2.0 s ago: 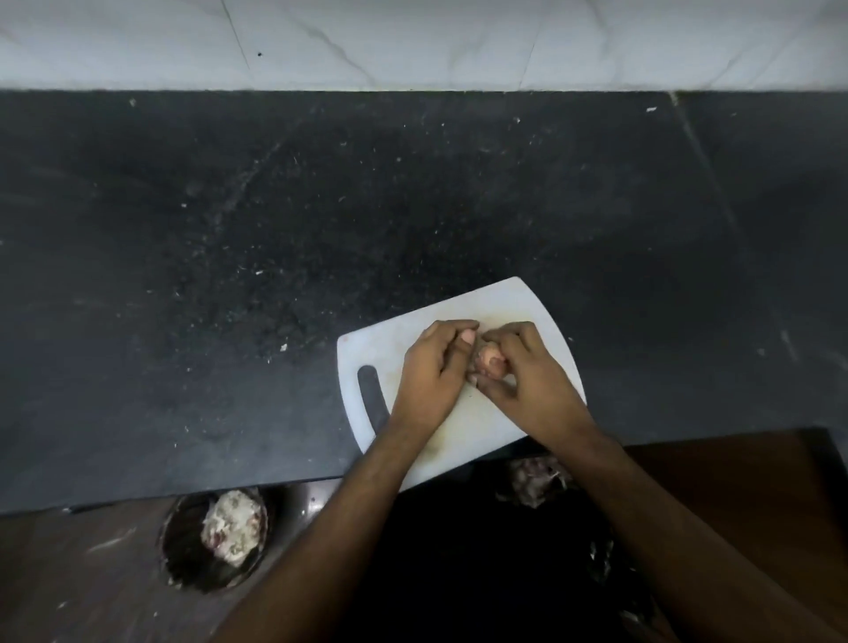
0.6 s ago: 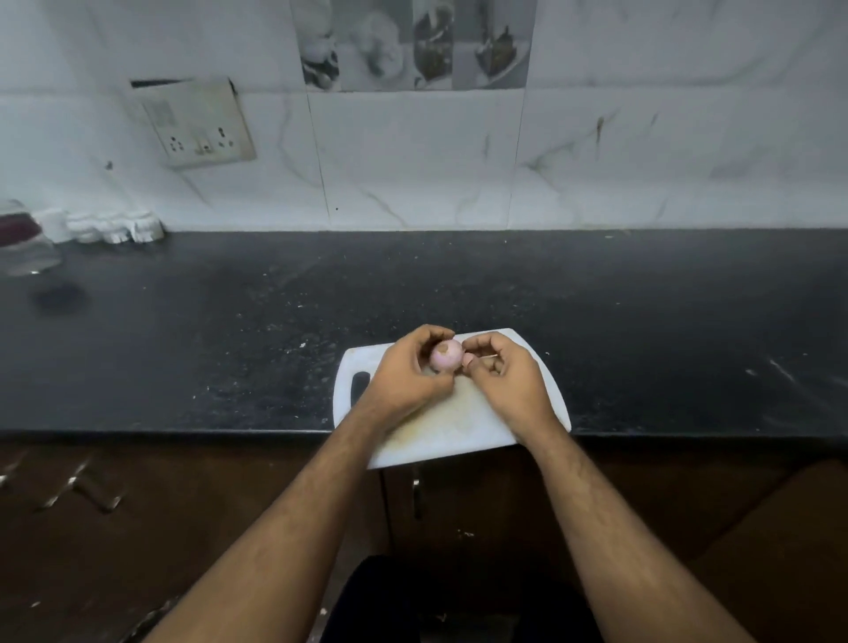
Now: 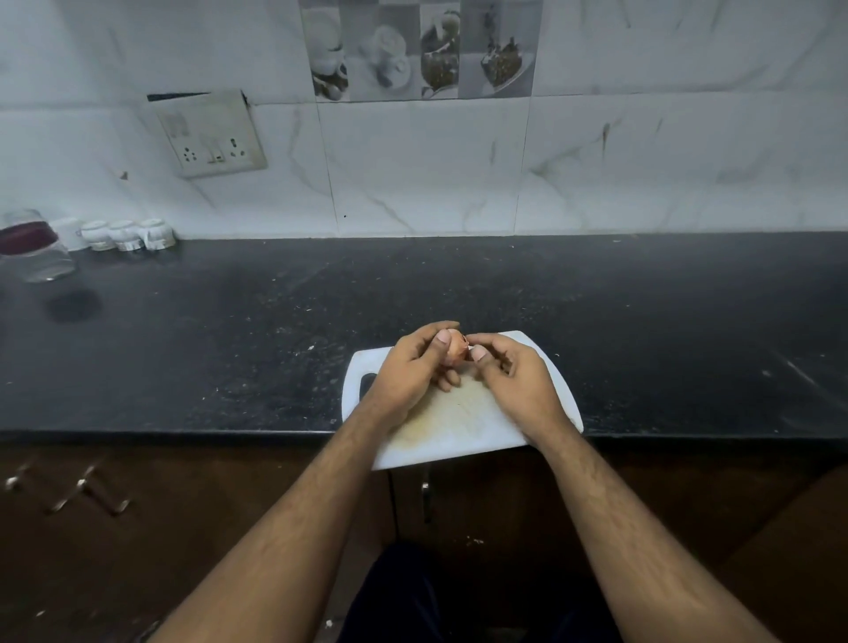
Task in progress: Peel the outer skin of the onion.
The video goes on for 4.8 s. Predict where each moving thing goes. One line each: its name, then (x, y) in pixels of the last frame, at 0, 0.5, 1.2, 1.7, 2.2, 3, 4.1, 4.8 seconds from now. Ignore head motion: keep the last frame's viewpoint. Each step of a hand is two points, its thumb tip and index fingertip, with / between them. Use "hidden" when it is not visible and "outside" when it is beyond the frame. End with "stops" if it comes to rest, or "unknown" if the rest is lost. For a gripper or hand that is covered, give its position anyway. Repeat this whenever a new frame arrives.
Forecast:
left hand: (446, 334)/(456, 330) (468, 367)/(453, 339) (469, 380)/(458, 334) (467, 382)/(457, 336) (465, 379)/(455, 329) (466, 378)/(464, 338) (454, 363)/(454, 325) (465, 372)/(470, 341)
right hand: (475, 350)/(465, 339) (480, 347)/(475, 356) (468, 360)/(466, 350) (469, 359)/(464, 357) (466, 359)/(467, 358) (465, 352)/(471, 354) (493, 367)/(487, 369) (500, 355)/(500, 368)

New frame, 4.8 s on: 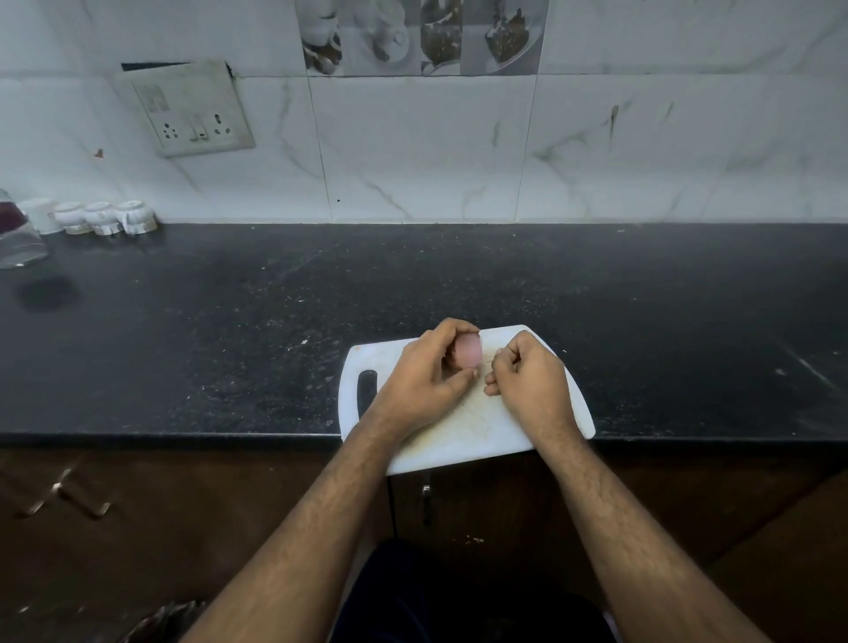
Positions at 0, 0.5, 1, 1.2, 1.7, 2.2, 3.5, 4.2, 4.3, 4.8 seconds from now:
left hand: (470, 370)/(475, 337) (488, 383)/(478, 346) (482, 380)/(478, 348) (480, 377)/(470, 350) (470, 365)/(477, 334) (466, 346)/(465, 329) (453, 325)/(461, 341) (458, 326)/(473, 329) (461, 330)/(476, 330) (468, 336)/(472, 352)
right hand: (506, 352)/(506, 366) (483, 352)/(478, 350) (467, 362)/(466, 354) (488, 353)/(486, 358) (486, 351)/(483, 364) (485, 348)/(482, 363) (471, 367)/(487, 380) (488, 337)/(485, 352) (472, 347)/(477, 350) (485, 349)/(481, 361)

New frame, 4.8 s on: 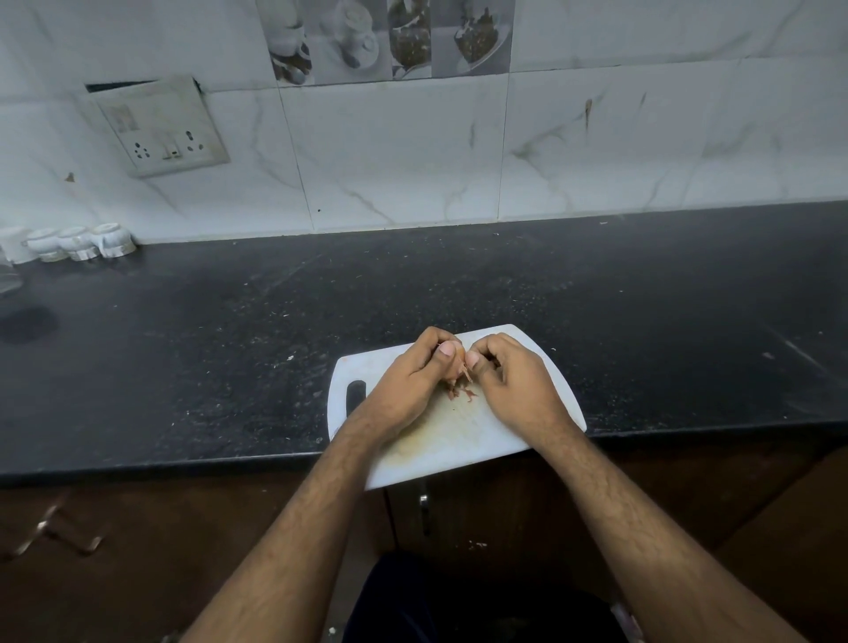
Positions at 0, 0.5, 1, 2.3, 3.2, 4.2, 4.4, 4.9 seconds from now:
small red onion: (452, 358) (448, 360) (449, 363) (446, 369) (444, 374) (446, 377) (444, 372) (451, 369)
left hand: (455, 342)/(460, 357) (438, 338)/(460, 342) (443, 337)/(458, 351) (441, 329)/(461, 367) (441, 329)/(457, 379) (442, 333)/(462, 380) (437, 329)/(460, 376) (445, 335)/(464, 368)
right hand: (472, 353)/(470, 366) (495, 341)/(495, 360) (466, 357)/(463, 345) (472, 365)/(476, 373) (460, 369)/(459, 361) (464, 368)/(466, 366) (473, 356)/(474, 365) (465, 353)/(465, 353)

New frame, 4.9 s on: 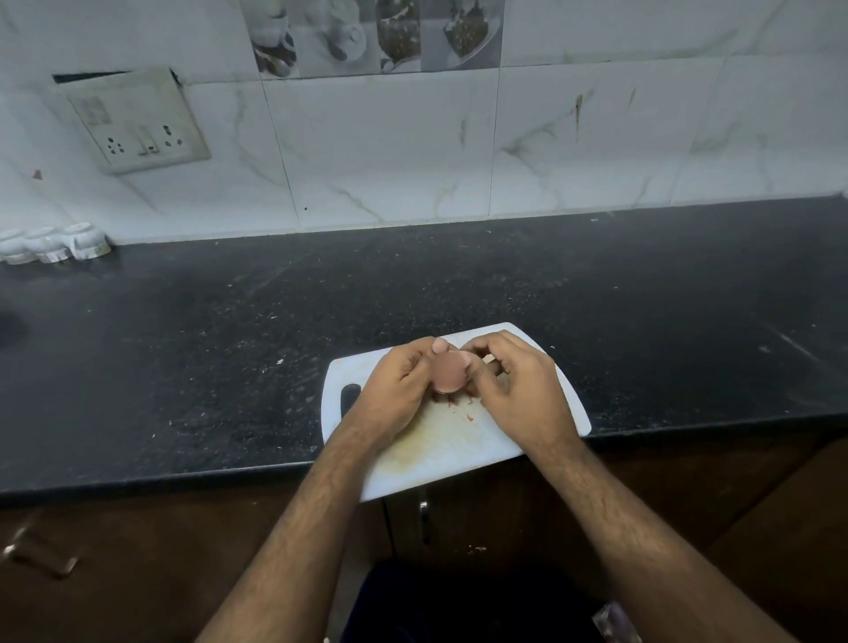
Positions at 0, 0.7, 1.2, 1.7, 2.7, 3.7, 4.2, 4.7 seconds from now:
small red onion: (450, 370) (462, 373) (451, 360) (451, 362) (462, 371) (467, 381) (453, 360) (451, 361)
left hand: (444, 334)/(464, 368) (470, 369)/(468, 356) (454, 353)/(455, 340) (457, 353)/(459, 348) (458, 357)/(469, 355) (461, 384)/(464, 354) (450, 360)/(450, 334) (462, 354)/(458, 334)
right hand: (465, 353)/(465, 353) (499, 340)/(497, 355) (474, 352)/(470, 347) (470, 354)/(467, 352) (489, 340)/(488, 353) (506, 342)/(504, 345) (489, 342)/(482, 346) (473, 357)/(465, 355)

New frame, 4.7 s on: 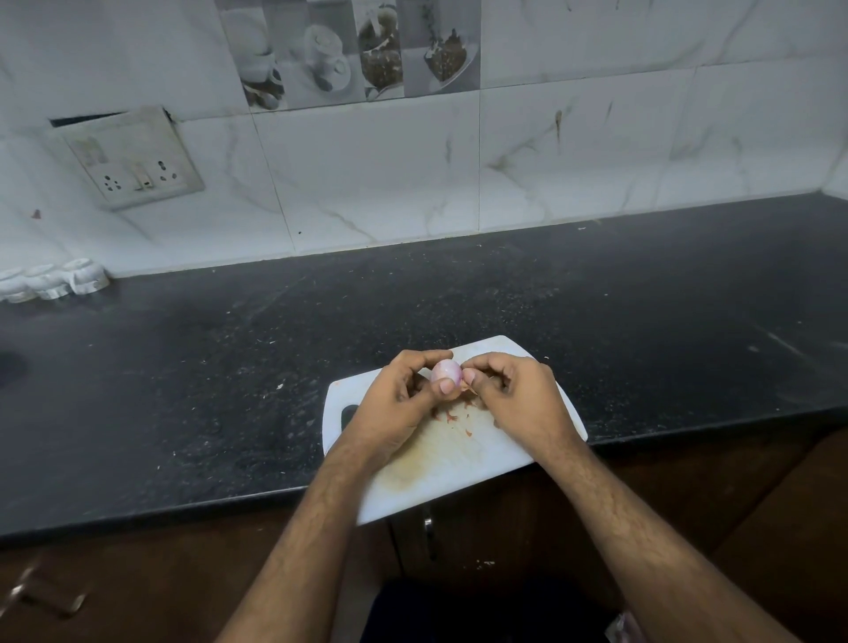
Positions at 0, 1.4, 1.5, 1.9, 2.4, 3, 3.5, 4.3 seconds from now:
left hand: (457, 371)/(453, 351) (452, 387)/(461, 365) (456, 389)/(464, 367) (465, 395)/(453, 373) (448, 385)/(454, 361) (470, 402)/(463, 366) (457, 383)/(452, 366) (437, 363)/(441, 347)
right hand: (469, 372)/(460, 371) (475, 375)/(474, 381) (475, 377)/(473, 382) (475, 370)/(474, 378) (489, 362)/(484, 373) (469, 367)/(474, 380) (485, 363)/(488, 376) (465, 365)/(459, 354)

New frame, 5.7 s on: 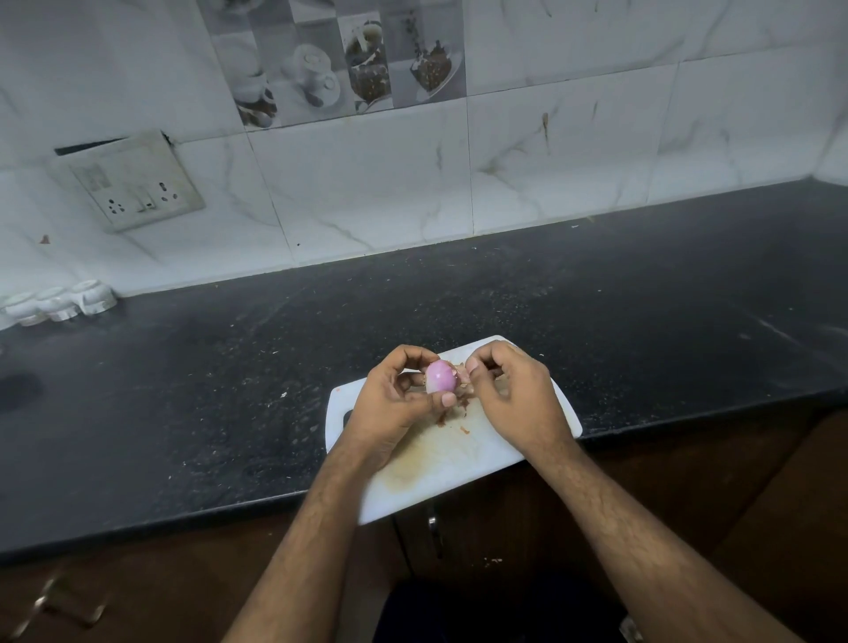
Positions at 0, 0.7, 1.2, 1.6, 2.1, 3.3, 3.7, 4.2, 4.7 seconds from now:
left hand: (455, 404)/(437, 368) (454, 400)/(438, 368) (442, 384)/(444, 358) (453, 406)/(435, 367) (449, 384)/(436, 361) (426, 361)/(434, 352) (420, 355)/(444, 361) (433, 364)/(450, 363) (435, 367)/(452, 360)
right hand: (473, 362)/(472, 372) (476, 359)/(478, 374) (478, 358)/(483, 369) (453, 371)/(458, 346) (463, 368)/(468, 375) (457, 373)/(451, 364) (456, 380)/(449, 368) (464, 373)/(458, 366) (460, 381)/(462, 383)

